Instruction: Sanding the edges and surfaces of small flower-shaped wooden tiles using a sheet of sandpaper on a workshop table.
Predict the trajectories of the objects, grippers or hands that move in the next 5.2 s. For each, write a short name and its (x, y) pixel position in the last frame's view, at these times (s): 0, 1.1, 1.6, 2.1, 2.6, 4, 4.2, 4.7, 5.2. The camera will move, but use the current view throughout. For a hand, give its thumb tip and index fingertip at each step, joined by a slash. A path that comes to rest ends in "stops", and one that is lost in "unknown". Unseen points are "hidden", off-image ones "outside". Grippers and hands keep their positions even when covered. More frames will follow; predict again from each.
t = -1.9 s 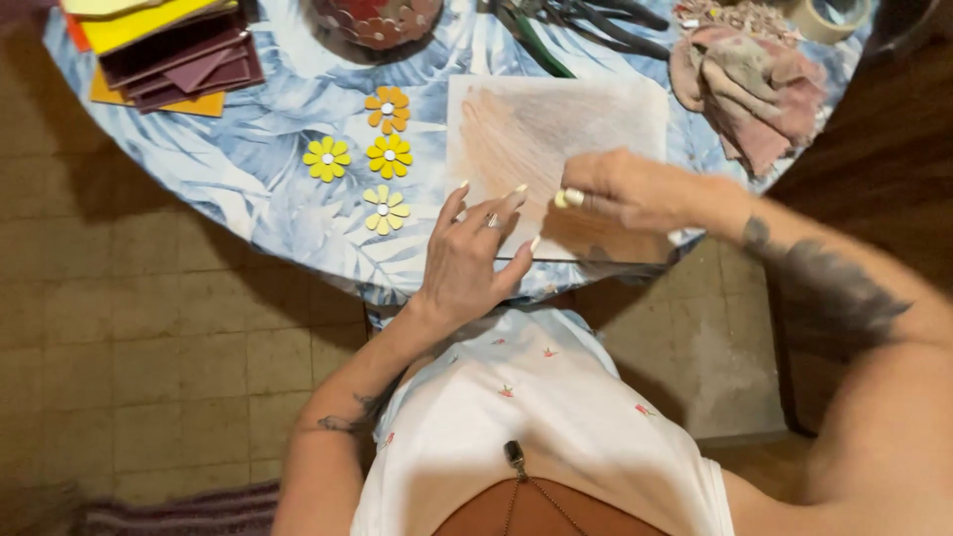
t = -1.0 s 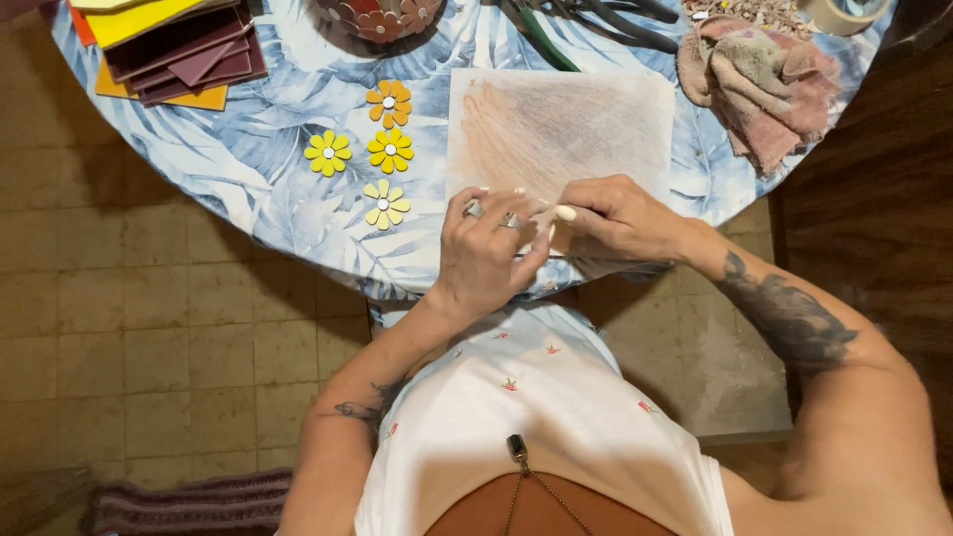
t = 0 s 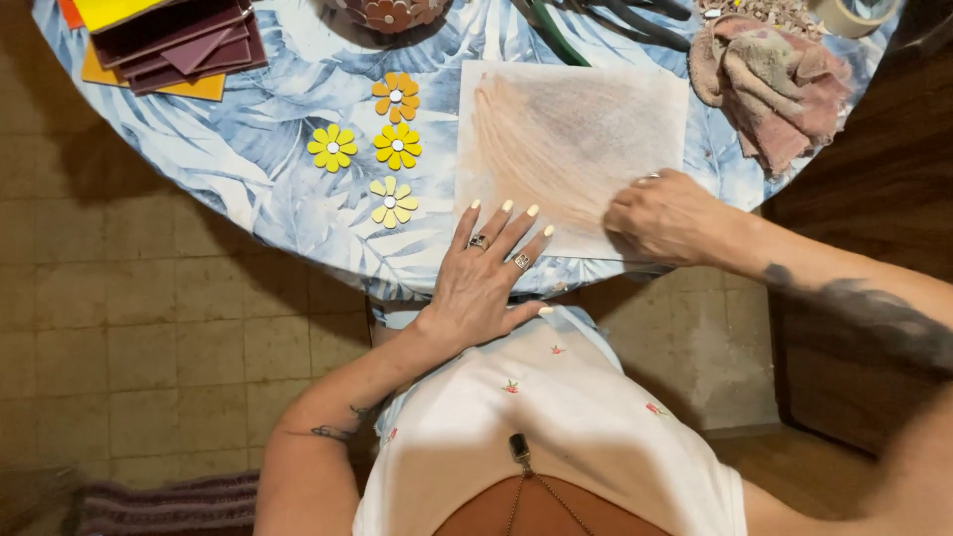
small pale yellow petal tile: (584, 176) hidden (559, 203) hidden hidden (573, 208) (573, 211) (574, 216) hidden
left hand: (543, 308)/(551, 233) (552, 235)/(543, 202) (556, 219)/(561, 194) (559, 289)/(548, 229) (552, 305)/(548, 232) (551, 235)/(549, 186) (556, 231)/(565, 192) (562, 230)/(566, 213) (547, 293)/(541, 230)
right hand: (617, 237)/(626, 232) (593, 176)/(599, 192) (565, 195)/(570, 225) (627, 223)/(645, 224) (501, 123)/(519, 136) (575, 208)/(575, 219) (575, 206)/(577, 226) (577, 210)/(580, 226) (518, 177)/(531, 177)

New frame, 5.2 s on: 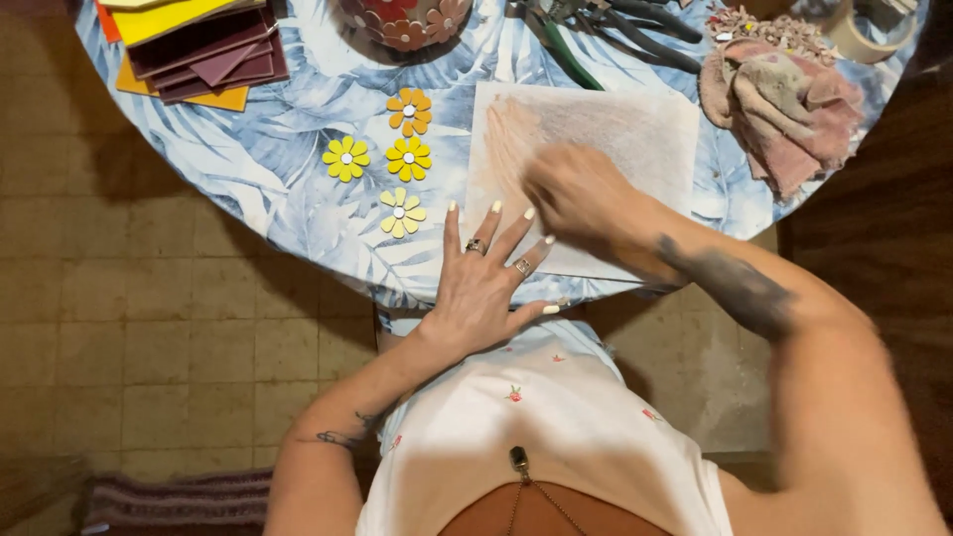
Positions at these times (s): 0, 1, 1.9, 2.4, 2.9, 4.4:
left hand: (552, 305)/(548, 243) (554, 325)/(549, 242) (580, 233)/(600, 196) (589, 249)/(589, 222) (555, 311)/(555, 250) (549, 322)/(551, 250)
right hand: (527, 190)/(540, 190) (504, 148)/(516, 138) (596, 211)/(587, 229) (597, 223)/(599, 236) (533, 190)/(539, 190) (518, 180)/(529, 180)

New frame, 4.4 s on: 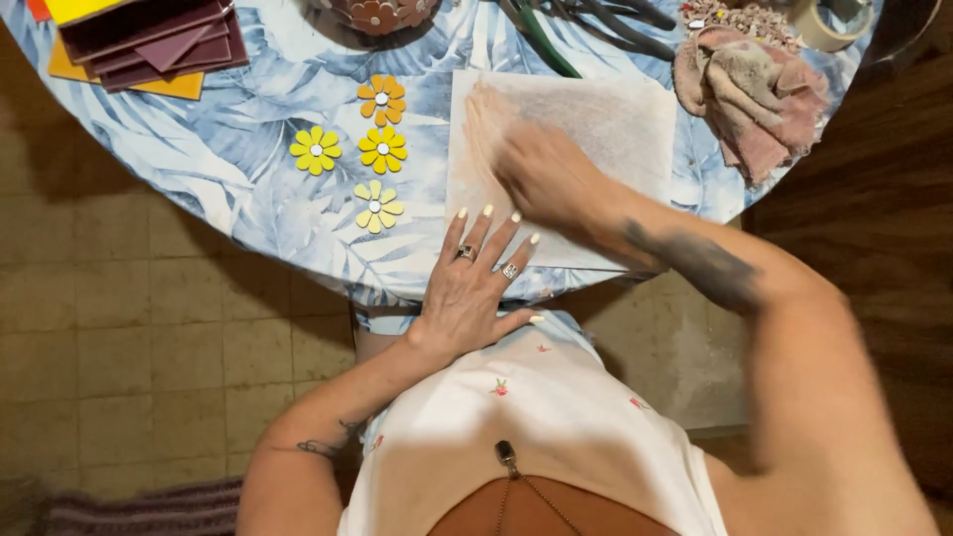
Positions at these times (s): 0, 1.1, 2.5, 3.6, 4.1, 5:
small pale yellow petal tile: hidden (577, 219) hidden (540, 230) hidden hidden
left hand: (533, 315)/(534, 242) (569, 241)/(582, 202) (539, 310)/(541, 242) (537, 247)/(547, 206) (535, 256)/(537, 237) (540, 311)/(527, 241)
right hand: (498, 172)/(509, 171) (582, 210)/(579, 235) (637, 238)/(638, 237) (546, 222)/(547, 260) (550, 229)/(549, 242) (592, 237)/(595, 232)

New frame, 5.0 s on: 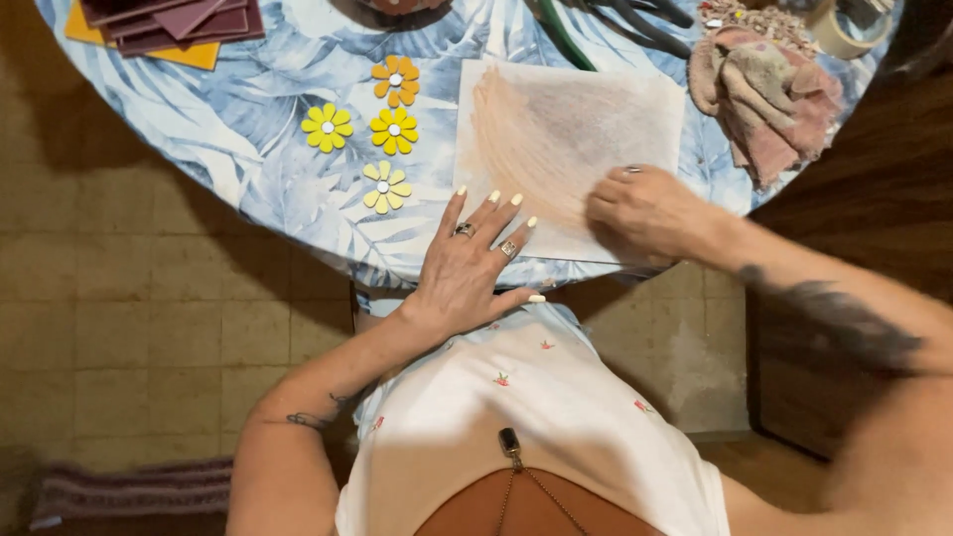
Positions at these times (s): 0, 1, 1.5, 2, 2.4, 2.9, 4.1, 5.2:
left hand: (542, 296)/(533, 226) (543, 225)/(551, 193) (542, 226)/(553, 194) (537, 237)/(538, 187) (532, 231)/(540, 196) (529, 229)/(538, 199) (532, 237)/(538, 198) (552, 262)/(544, 226)
right hand: (598, 228)/(601, 223) (553, 200)/(549, 231) (547, 206)/(545, 234) (548, 204)/(545, 239) (560, 207)/(557, 245) (560, 227)/(546, 238) (546, 222)/(541, 235) (593, 213)/(598, 216)

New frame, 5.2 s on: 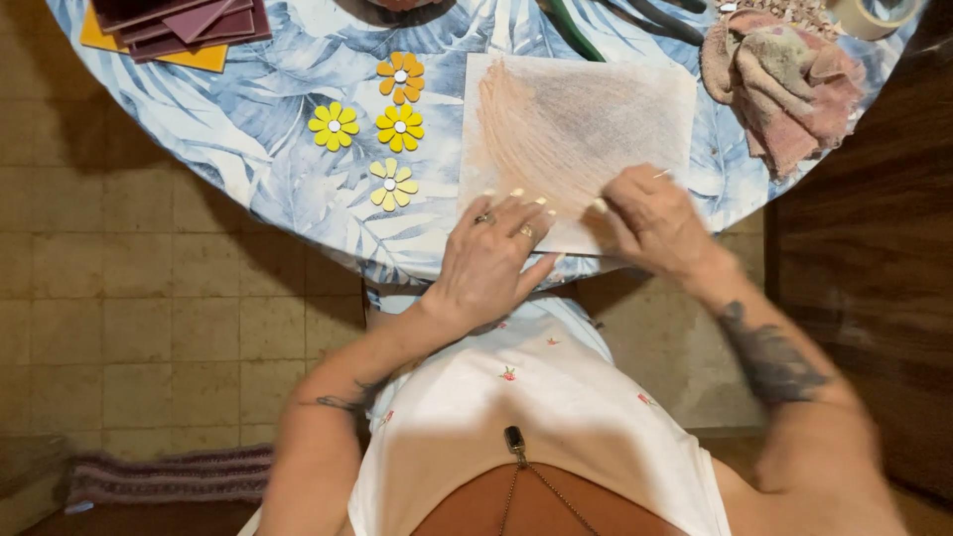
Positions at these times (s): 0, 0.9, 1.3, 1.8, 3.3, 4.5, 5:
left hand: (559, 259)/(551, 222) (542, 288)/(544, 220) (539, 293)/(543, 227) (543, 301)/(544, 227) (549, 220)/(558, 192) (551, 280)/(543, 223) (537, 216)/(535, 173)
right hand: (601, 208)/(606, 211) (614, 210)/(610, 207) (495, 126)/(499, 126) (662, 216)/(663, 210) (559, 202)/(552, 227) (601, 204)/(611, 200) (550, 189)/(537, 214)

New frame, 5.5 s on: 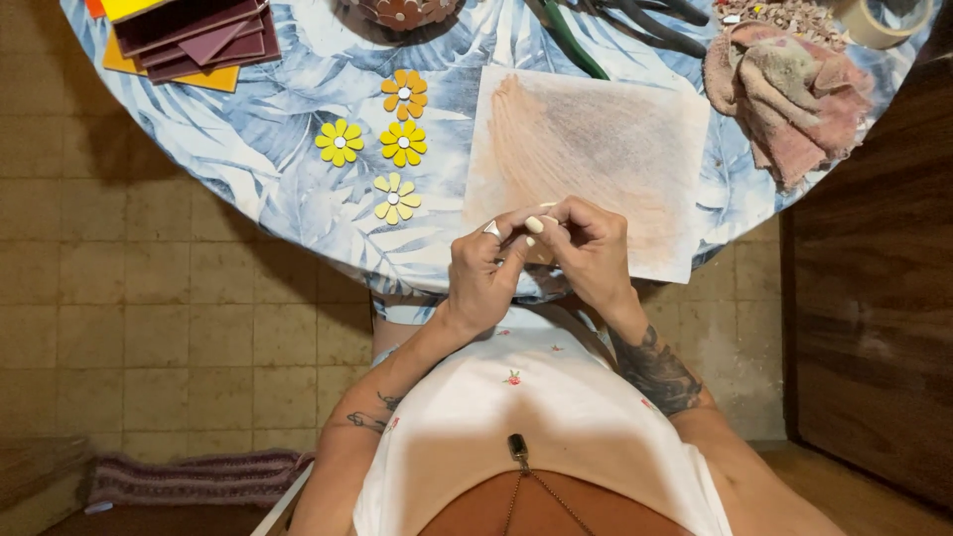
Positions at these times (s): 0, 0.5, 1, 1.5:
small pale yellow petal tile: (541, 217) (540, 221) (536, 229) (358, 207)
left hand: (532, 230)/(542, 211) (526, 229)/(535, 204) (533, 236)/(540, 212) (353, 217)/(343, 204)
right hand: (533, 222)/(544, 237) (570, 205)/(533, 238) (545, 217)/(539, 241) (474, 237)/(470, 236)

